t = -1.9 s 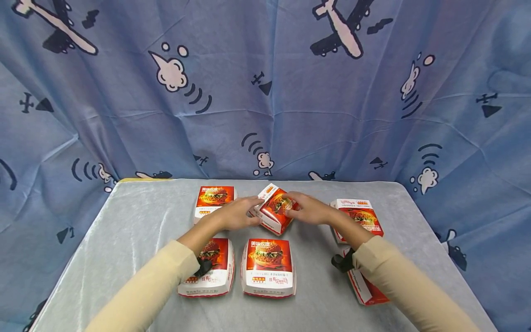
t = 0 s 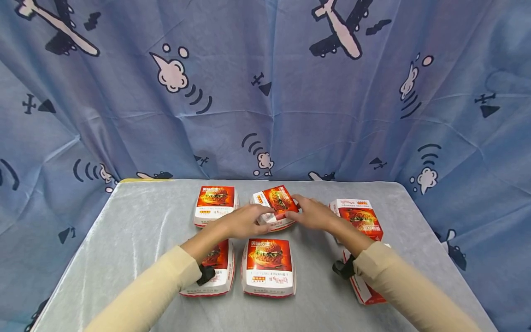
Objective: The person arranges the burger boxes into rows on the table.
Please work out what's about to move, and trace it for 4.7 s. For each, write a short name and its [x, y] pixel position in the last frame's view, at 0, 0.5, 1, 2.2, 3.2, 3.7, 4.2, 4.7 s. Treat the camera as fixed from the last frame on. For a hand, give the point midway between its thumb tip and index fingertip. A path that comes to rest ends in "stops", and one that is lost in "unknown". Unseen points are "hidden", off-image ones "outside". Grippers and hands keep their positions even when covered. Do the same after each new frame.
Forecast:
left hand: [282, 219] [280, 216] [280, 215] [278, 215] [276, 215] [277, 207] [292, 203] [305, 210]
right hand: [297, 204] [295, 203] [297, 199] [294, 205] [292, 204] [306, 193] [348, 188] [371, 202]

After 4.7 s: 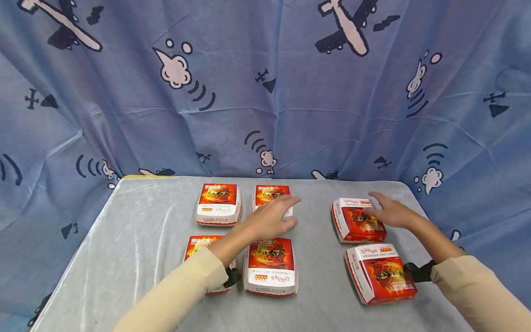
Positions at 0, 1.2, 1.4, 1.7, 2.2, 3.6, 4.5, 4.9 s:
red and white burger box: [359, 219] [341, 216] [337, 215] [333, 215] [330, 215] stops
left hand: [308, 209] [332, 221] [333, 225] [335, 229] [333, 230] [334, 223] [333, 228] [334, 229]
right hand: [374, 202] [356, 204] [351, 203] [348, 203] [344, 202] [342, 207] [346, 207] [346, 210]

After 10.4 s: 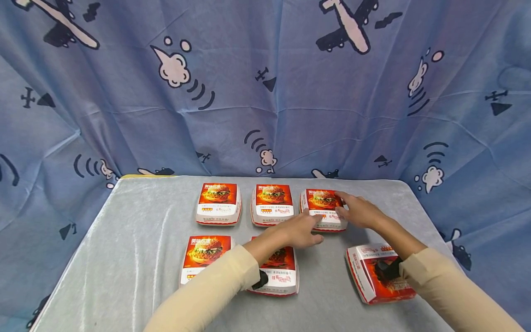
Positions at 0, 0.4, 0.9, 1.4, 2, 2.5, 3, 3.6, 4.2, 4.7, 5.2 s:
red and white burger box: [382, 272] [382, 272] [382, 272] [382, 272] [376, 271] [368, 269] [363, 268] [357, 267] stops
left hand: [332, 226] [333, 225] [346, 233] [360, 256] [361, 269] [361, 267] [358, 263] [353, 269] [350, 271] [351, 275] [353, 277]
right hand: [343, 201] [346, 201] [371, 216] [388, 241] [379, 241] [370, 240] [364, 239] [356, 238] [363, 241] [370, 247] [370, 249]

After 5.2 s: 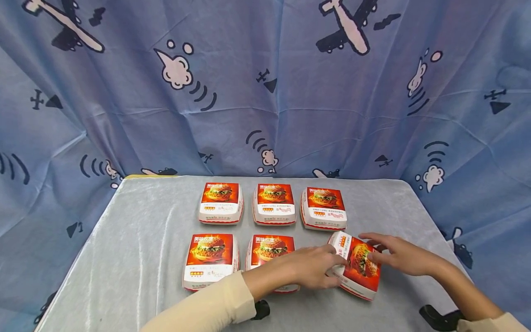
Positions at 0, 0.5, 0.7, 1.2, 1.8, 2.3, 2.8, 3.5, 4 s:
red and white burger box: [353, 265] [354, 264] [354, 265] [352, 264] [353, 263] [352, 263] [349, 262] [348, 261] [343, 261]
right hand: [370, 247] [363, 243] [361, 242] [368, 240] [364, 244] [362, 242] [370, 245] [365, 244] [359, 242]

